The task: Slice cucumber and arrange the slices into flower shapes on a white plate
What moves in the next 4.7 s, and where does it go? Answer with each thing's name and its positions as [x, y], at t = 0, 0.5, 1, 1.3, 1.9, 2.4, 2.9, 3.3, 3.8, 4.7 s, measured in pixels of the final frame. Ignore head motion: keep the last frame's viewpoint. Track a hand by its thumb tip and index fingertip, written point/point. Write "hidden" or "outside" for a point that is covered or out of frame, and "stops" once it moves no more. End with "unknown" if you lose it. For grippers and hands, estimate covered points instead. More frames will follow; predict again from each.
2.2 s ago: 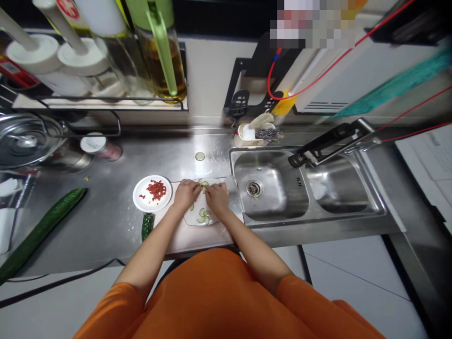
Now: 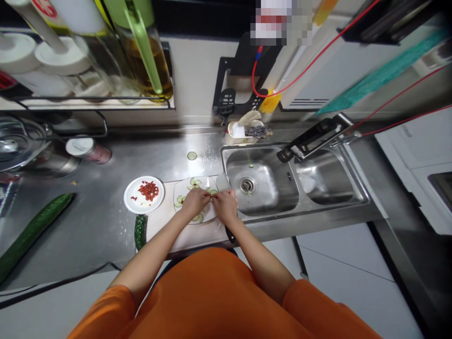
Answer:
left hand: [208, 197]/[210, 196] [209, 194]/[211, 196] [209, 193]/[211, 196] [209, 193]/[211, 195] [180, 193]/[182, 193] [147, 203]/[146, 202] [144, 203]/[144, 204] [184, 209]/[186, 209] [197, 216]/[196, 219] [196, 215]/[195, 219]
right hand: [214, 196]/[212, 197] [214, 195]/[212, 196] [214, 196]/[213, 196] [214, 197]/[212, 197] [217, 197]/[214, 196] [209, 200]/[207, 200] [211, 202]/[209, 202] [205, 208]/[204, 207] [202, 214]/[200, 213] [201, 214]/[201, 216]

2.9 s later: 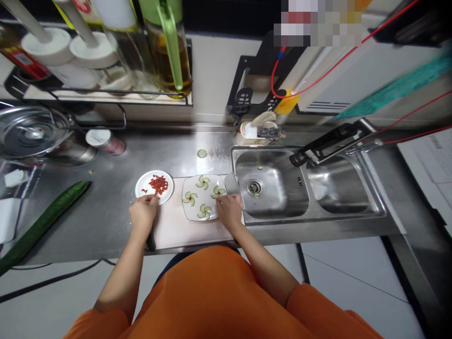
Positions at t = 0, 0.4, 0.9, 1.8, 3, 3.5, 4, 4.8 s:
left hand: [154, 197]/[153, 197] [192, 206]/[194, 205] [204, 213]/[203, 216] [202, 213]/[202, 217] [202, 213]/[201, 217] [195, 213]/[196, 214] [200, 215]/[200, 217] [202, 213]/[202, 217]
right hand: [219, 201]/[216, 200] [213, 206]/[211, 205] [209, 212]/[207, 211] [208, 211]/[208, 214] [209, 212]/[208, 213] [211, 212]/[210, 213] [209, 213]/[208, 215] [207, 210]/[207, 212]

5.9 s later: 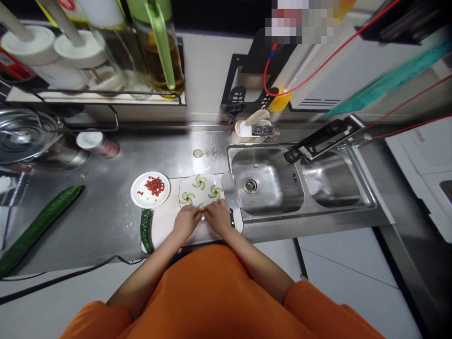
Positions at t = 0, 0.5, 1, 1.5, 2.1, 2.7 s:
left hand: [199, 213]/[201, 214] [198, 213]/[199, 213] [180, 215]/[177, 209] [186, 216]/[183, 208] [189, 215]/[185, 207] [187, 217]/[181, 209]
right hand: [205, 210]/[205, 211] [208, 211]/[207, 211] [226, 213]/[225, 205] [224, 212]/[222, 206] [227, 210]/[223, 203] [230, 208]/[227, 204]

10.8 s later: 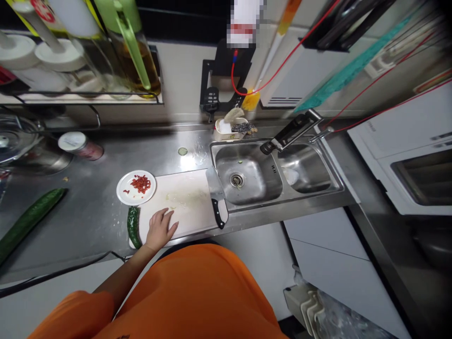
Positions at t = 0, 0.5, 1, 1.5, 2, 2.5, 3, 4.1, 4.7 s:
white square plate: hidden hidden hidden [313, 285] [195, 155] [184, 155] stops
short cut cucumber piece: [133, 227] [133, 227] [133, 227] [133, 227] [133, 227] [133, 227] [133, 227] [179, 210] [180, 211]
black-handled kitchen knife: [215, 199] [215, 199] [215, 199] [215, 199] [215, 199] [215, 199] [215, 199] [214, 189] [203, 201]
left hand: [176, 223]/[173, 212] [176, 223]/[173, 212] [176, 223]/[173, 212] [176, 222]/[174, 212] [176, 221]/[175, 211] [176, 221]/[175, 211] [176, 221]/[174, 210] [185, 210]/[183, 200] [188, 209]/[184, 200]

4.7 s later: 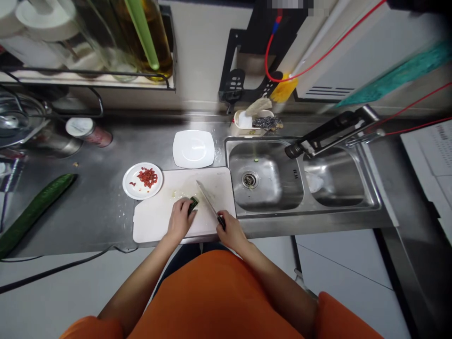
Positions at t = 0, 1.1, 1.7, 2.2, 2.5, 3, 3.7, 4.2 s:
black-handled kitchen knife: [211, 205] [207, 201] [203, 211] [203, 210] [202, 208] [201, 206] [199, 204] [199, 202]
right hand: [222, 225]/[217, 214] [220, 217]/[212, 209] [220, 227]/[212, 220] [221, 226]/[212, 220] [221, 226]/[212, 221] [218, 223]/[211, 219] [214, 218]/[208, 215] [215, 218]/[208, 215]

